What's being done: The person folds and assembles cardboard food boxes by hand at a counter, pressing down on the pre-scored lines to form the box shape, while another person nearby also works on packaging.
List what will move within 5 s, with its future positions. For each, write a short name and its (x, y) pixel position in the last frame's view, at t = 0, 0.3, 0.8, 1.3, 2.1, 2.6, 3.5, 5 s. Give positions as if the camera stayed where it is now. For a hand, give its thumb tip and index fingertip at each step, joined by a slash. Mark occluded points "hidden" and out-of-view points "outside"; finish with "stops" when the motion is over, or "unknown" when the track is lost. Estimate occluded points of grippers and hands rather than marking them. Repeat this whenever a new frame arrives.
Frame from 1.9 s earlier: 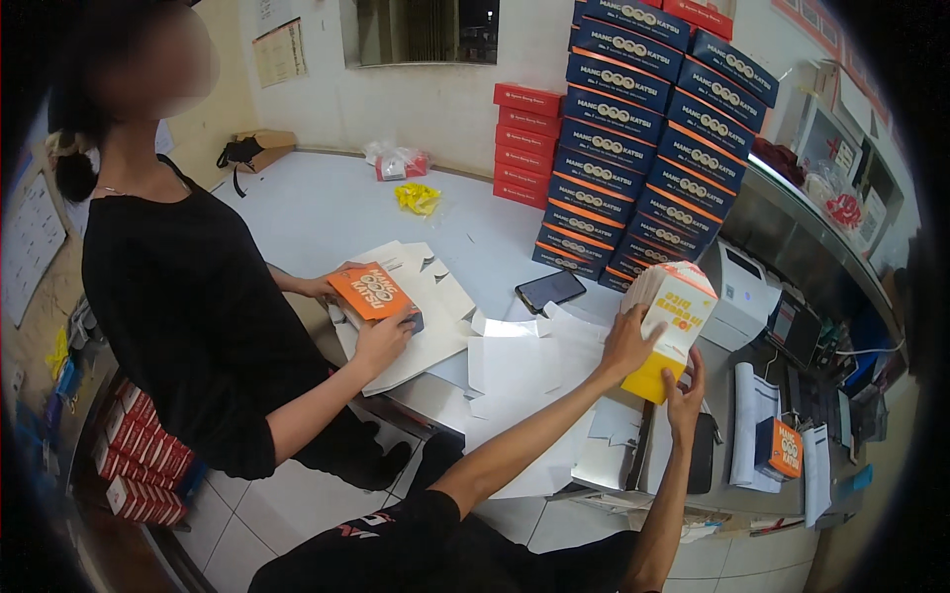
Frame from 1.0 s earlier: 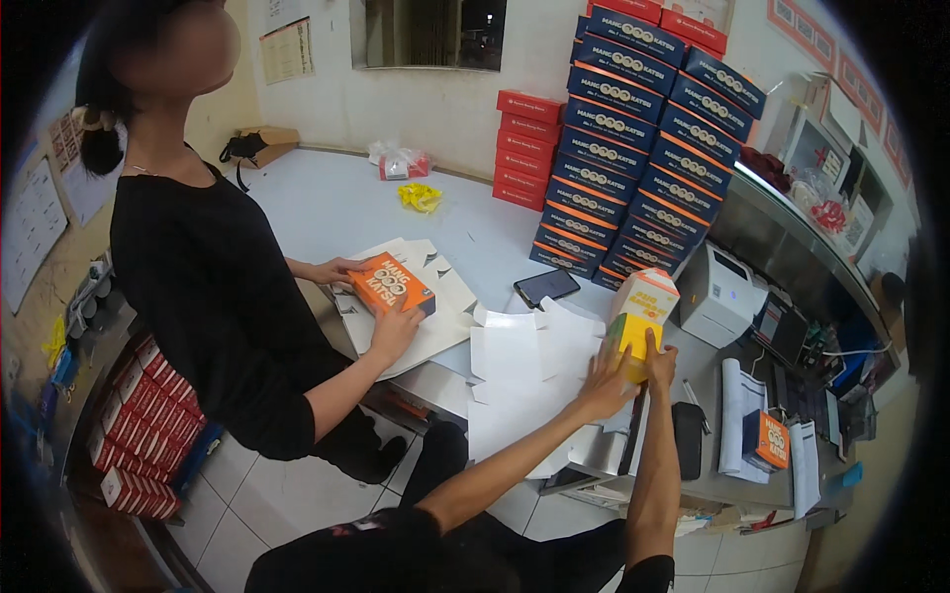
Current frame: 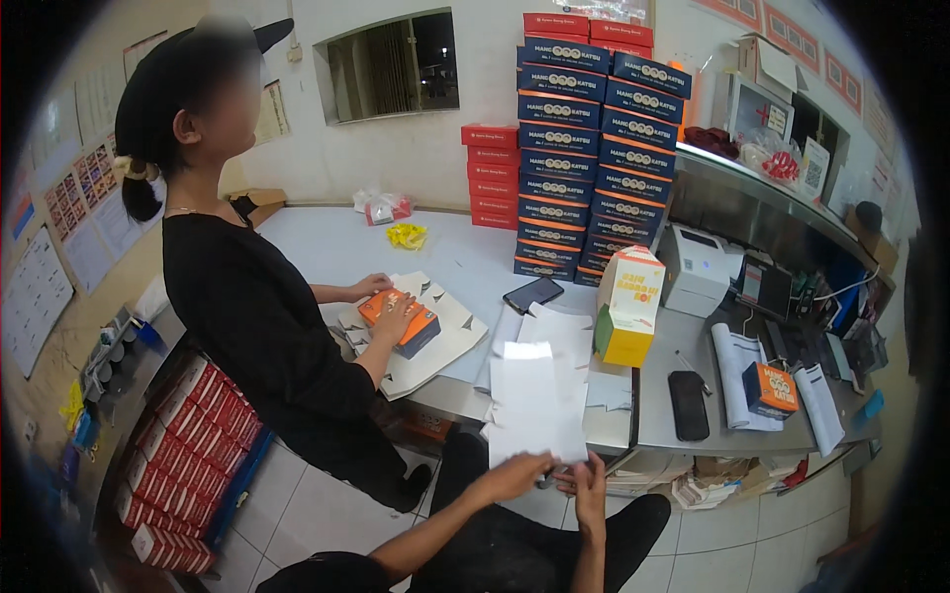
yellow, green and white cardboard food box: (531, 415) (535, 449) (566, 527) (543, 504) (590, 498) (606, 482) (588, 469) (569, 459)
left hand: (542, 478)/(559, 459) (590, 490)/(609, 466) (595, 505)/(603, 498) (572, 504)/(585, 498) (581, 491)/(585, 486) (579, 495)/(576, 492) (571, 486)/(575, 478) (581, 488)/(586, 476)
right hand: (579, 463)/(582, 454) (605, 498)/(605, 484) (642, 508)/(651, 516) (624, 501)/(620, 507) (604, 504)/(609, 502) (599, 504)/(604, 501) (576, 506)/(580, 485) (591, 491)/(592, 478)

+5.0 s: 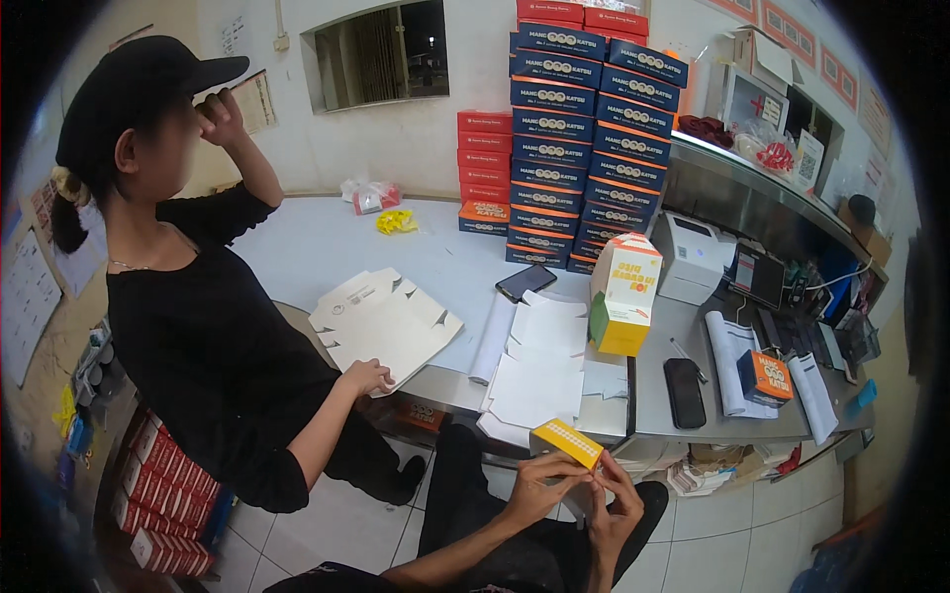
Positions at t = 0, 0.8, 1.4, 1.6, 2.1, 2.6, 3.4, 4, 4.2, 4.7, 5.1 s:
yellow, green and white cardboard food box: (568, 451) (602, 505) (608, 540) (617, 530) (612, 495) (599, 505) (537, 479) (535, 501) (534, 504) (533, 495) (554, 473)
left hand: (582, 480)/(586, 467) (571, 514)/(592, 495) (575, 504)/(579, 495) (574, 501)/(577, 493) (567, 500)/(569, 491) (574, 479)/(571, 457) (578, 489)/(571, 479) (570, 516)/(565, 498) (571, 518)/(567, 499) (571, 517)/(570, 498) (586, 515)/(586, 493)
right hand: (592, 483)/(592, 470) (597, 542)/(596, 552) (572, 531)/(582, 524) (576, 537)/(588, 526) (575, 503)/(585, 492) (603, 497)/(613, 491) (599, 495)/(600, 493) (603, 492)/(602, 491) (608, 495)/(606, 495) (598, 499)/(601, 494) (595, 494)/(594, 485)

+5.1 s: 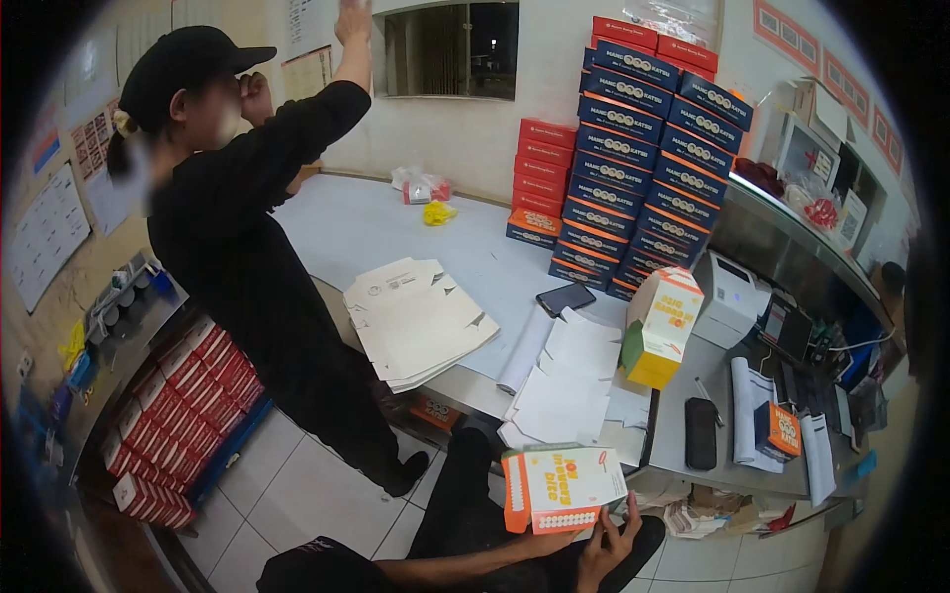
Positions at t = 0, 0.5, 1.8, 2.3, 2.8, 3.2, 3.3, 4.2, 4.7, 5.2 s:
yellow, green and white cardboard food box: (564, 491) (607, 517) (594, 515) (601, 523) (603, 499) (608, 494) (608, 497) (561, 505) (568, 500) (570, 507)
left hand: (587, 537)/(591, 515) (567, 487)/(557, 467) (586, 517)/(586, 513) (593, 514)/(593, 509) (594, 510)/(591, 509) (597, 504)/(594, 494) (591, 495)/(590, 482) (569, 495)/(570, 493) (567, 501)/(566, 497) (577, 513)/(580, 507)
right hand: (600, 517)/(601, 508) (618, 531)/(632, 525) (608, 513)/(615, 510) (598, 514)/(605, 513) (603, 507)/(606, 503) (594, 502)/(600, 490) (590, 504)/(597, 492) (596, 519)/(597, 512) (590, 512)/(595, 501) (586, 509)/(599, 500)

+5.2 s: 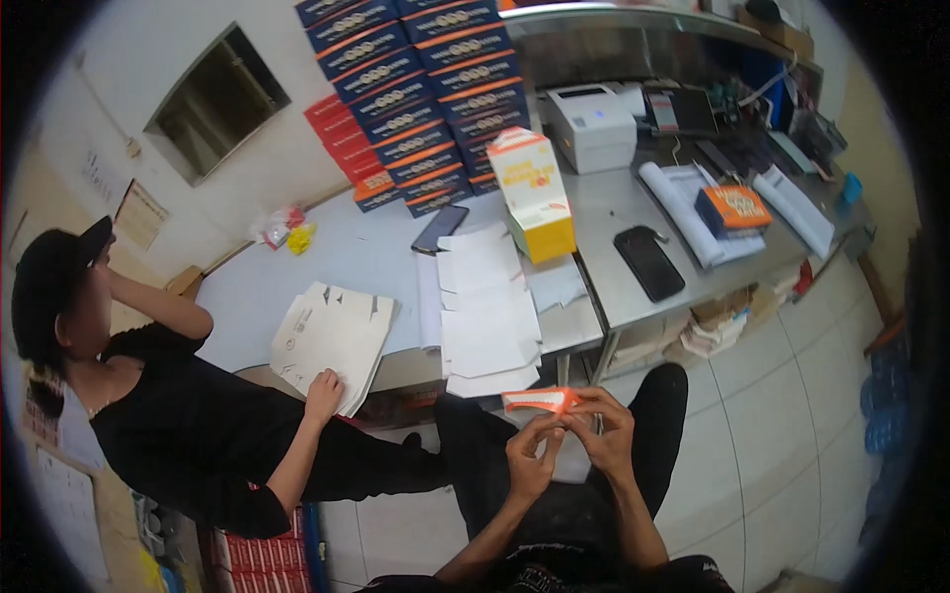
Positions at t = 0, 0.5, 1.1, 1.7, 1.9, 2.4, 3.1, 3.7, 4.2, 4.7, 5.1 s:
yellow, green and white cardboard food box: (552, 423) (573, 462) (563, 378) (569, 234) (547, 201) (541, 195) (550, 198) (529, 204) (546, 199) stops
yellow, green and white cardboard food box: (487, 311) (487, 311) (487, 311) (487, 311) (487, 311) (487, 311) (487, 311) (487, 311) (504, 298) (542, 314) (581, 397)
left hand: (564, 423)/(563, 416) (556, 414)/(557, 409) (517, 388)/(497, 358) (572, 260)/(533, 216) (560, 222)/(515, 191) (538, 187)/(508, 189) (540, 190)/(502, 184) (540, 216)/(510, 196) (517, 369)/(526, 319) (576, 368)/(573, 354) (558, 400)/(566, 383)
right hand: (569, 415)/(575, 401) (585, 402)/(588, 424) (586, 405)/(583, 385) (585, 223)/(589, 207) (565, 195)/(569, 183) (549, 187)/(560, 177) (556, 194)/(567, 183) (540, 212)/(531, 191) (568, 205)/(572, 182) (588, 335)/(597, 310) (655, 352)/(677, 336)

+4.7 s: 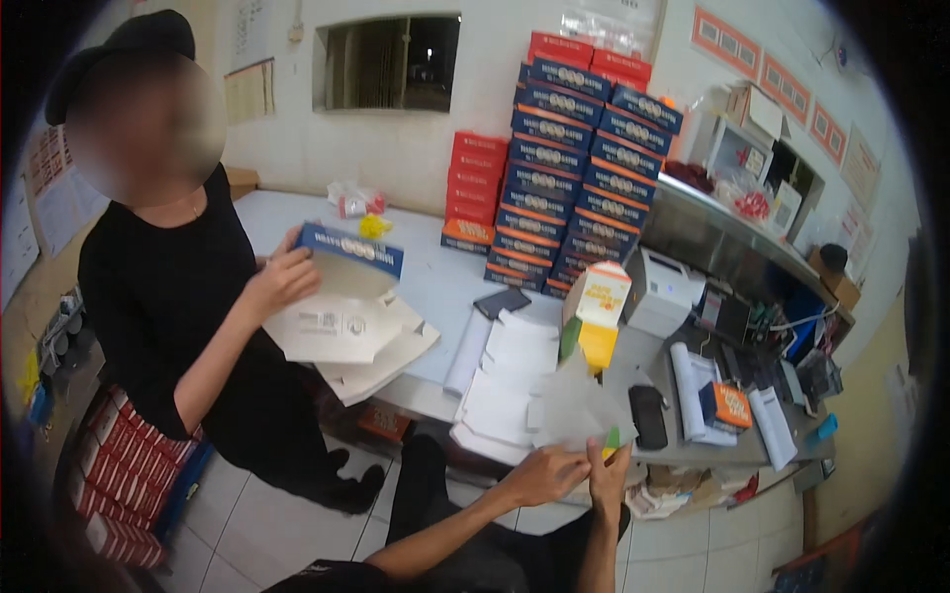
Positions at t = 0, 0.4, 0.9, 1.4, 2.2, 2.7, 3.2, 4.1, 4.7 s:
yellow, green and white cardboard food box: (579, 411) (591, 480) (562, 510) (587, 469) (574, 466) (567, 483) (559, 477) (556, 474) (568, 474)
left hand: (581, 462)/(583, 451) (561, 479)/(578, 467) (578, 497)/(583, 482) (545, 486)/(546, 485) (560, 475)/(558, 471) (547, 463)/(543, 462) (564, 492)/(566, 487) (568, 490)/(571, 484) (572, 507)/(580, 497)
right hand: (594, 444)/(607, 429) (645, 473)/(664, 468) (604, 497)/(605, 497) (575, 495)/(580, 486) (562, 491)/(568, 476) (588, 494)/(594, 484) (582, 493)/(584, 486) (576, 492)/(582, 485) (589, 505)/(583, 502)

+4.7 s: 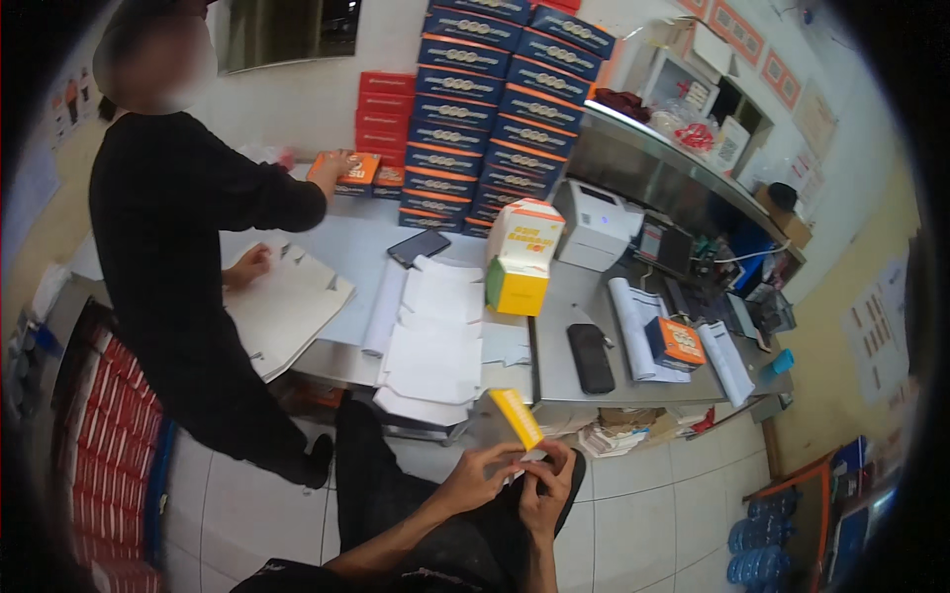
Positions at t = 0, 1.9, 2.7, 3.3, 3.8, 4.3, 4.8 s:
yellow, green and white cardboard food box: (508, 434) (553, 475) (547, 487) (520, 481) (508, 436) (445, 453) (440, 467)
left hand: (518, 469)/(526, 457) (502, 468)/(499, 465) (505, 471)/(503, 467) (485, 459)/(481, 447) (477, 462)/(475, 474) (477, 466)/(475, 453) (482, 478)/(479, 461)
right hand: (537, 465)/(529, 463) (519, 480)/(524, 472) (510, 488)/(517, 475) (486, 483)/(494, 467) (539, 460)/(545, 456) (510, 463)/(511, 461) (508, 461)/(507, 458)

